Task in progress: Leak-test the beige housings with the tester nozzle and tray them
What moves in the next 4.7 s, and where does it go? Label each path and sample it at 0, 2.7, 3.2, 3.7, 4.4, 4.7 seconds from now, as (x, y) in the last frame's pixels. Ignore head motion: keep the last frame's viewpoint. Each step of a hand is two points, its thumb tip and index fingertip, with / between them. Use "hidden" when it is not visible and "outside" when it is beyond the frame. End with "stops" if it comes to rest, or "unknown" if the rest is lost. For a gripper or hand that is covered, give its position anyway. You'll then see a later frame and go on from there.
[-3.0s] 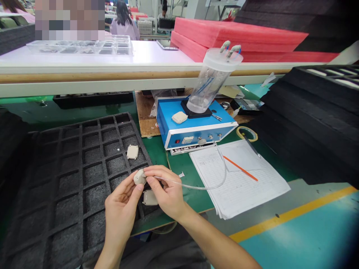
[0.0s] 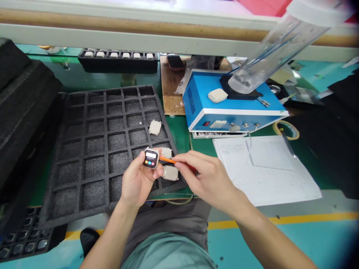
beige watch housing: (155, 128) (155, 128) (150, 124) (156, 145) (159, 160) (159, 162)
orange plastic stick: (175, 161) (266, 166) stops
right hand: (179, 164)/(171, 162) (275, 136)/(245, 143) (227, 160)/(219, 156) (202, 157)/(203, 157) (168, 163)/(171, 164) (161, 169)/(167, 164)

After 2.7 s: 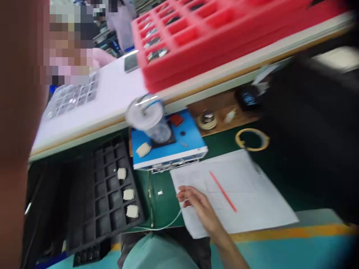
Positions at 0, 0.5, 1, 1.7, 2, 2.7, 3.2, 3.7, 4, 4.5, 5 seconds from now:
beige watch housing: (122, 173) (123, 177) (118, 203) (123, 214) (124, 214) (117, 214) (120, 208) (125, 204) stops
tester nozzle with clear hose: (168, 225) (168, 225) (168, 225) hidden hidden (169, 231) (150, 222) (153, 212) stops
right hand: (187, 190)/(178, 191) (167, 209)/(166, 202) (163, 198)/(165, 197) (117, 224)/(121, 223) (115, 228)/(123, 220) (162, 231)/(168, 228) (119, 236)/(122, 234) (123, 215)/(120, 214) stops

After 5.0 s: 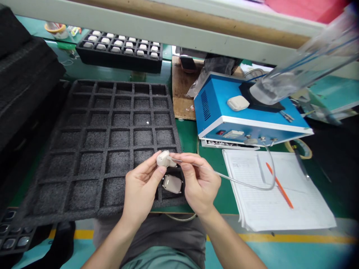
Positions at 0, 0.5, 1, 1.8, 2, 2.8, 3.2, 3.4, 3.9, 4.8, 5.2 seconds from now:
tester nozzle with clear hose: (217, 173) (217, 173) (217, 174) (211, 170) stops

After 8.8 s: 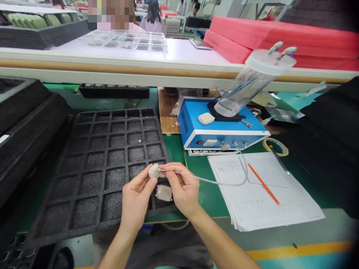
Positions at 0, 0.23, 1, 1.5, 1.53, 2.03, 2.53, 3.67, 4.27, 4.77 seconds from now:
beige watch housing: (154, 171) (154, 174) (153, 172) (152, 169) (151, 170) (151, 170) (151, 162) (158, 152) stops
beige watch housing: hidden hidden hidden hidden hidden hidden hidden hidden (115, 169) (154, 173)
tester nozzle with clear hose: (201, 179) (200, 181) (200, 179) (201, 176) (201, 177) (201, 177) (218, 186) (199, 172) (210, 179) (202, 177)
left hand: (159, 178)/(154, 166) (157, 177)/(153, 166) (157, 177)/(153, 165) (158, 174)/(152, 163) (158, 174)/(151, 163) (158, 174)/(151, 163) (152, 162)/(151, 150) outside (104, 164)/(109, 155) (158, 178)/(152, 168)
right hand: (169, 172)/(163, 172) (167, 172)/(161, 173) (167, 171)/(160, 172) (167, 169)/(161, 169) (167, 169)/(161, 169) (168, 169)/(161, 169) (182, 171)/(176, 171) (171, 172)/(168, 170) (174, 169)/(170, 167) (170, 171)/(165, 169)

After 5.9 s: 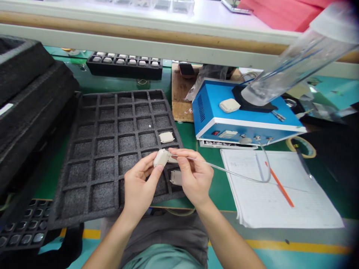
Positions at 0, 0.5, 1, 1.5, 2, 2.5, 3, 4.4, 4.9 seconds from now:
beige watch housing: (162, 158) (162, 158) (161, 156) (160, 156) (160, 155) (159, 157) (160, 155) (158, 130) (158, 130)
black foam grid tray: (12, 49) (12, 49) (12, 49) (12, 49) (12, 49) (12, 49) (12, 49) outside hidden
right hand: (180, 156)/(174, 155) (179, 156)/(173, 156) (177, 153)/(172, 153) (177, 154)/(172, 153) (177, 153)/(172, 153) (177, 153)/(171, 153) (177, 153)/(171, 152) (180, 166)/(178, 162) (179, 160)/(174, 158)

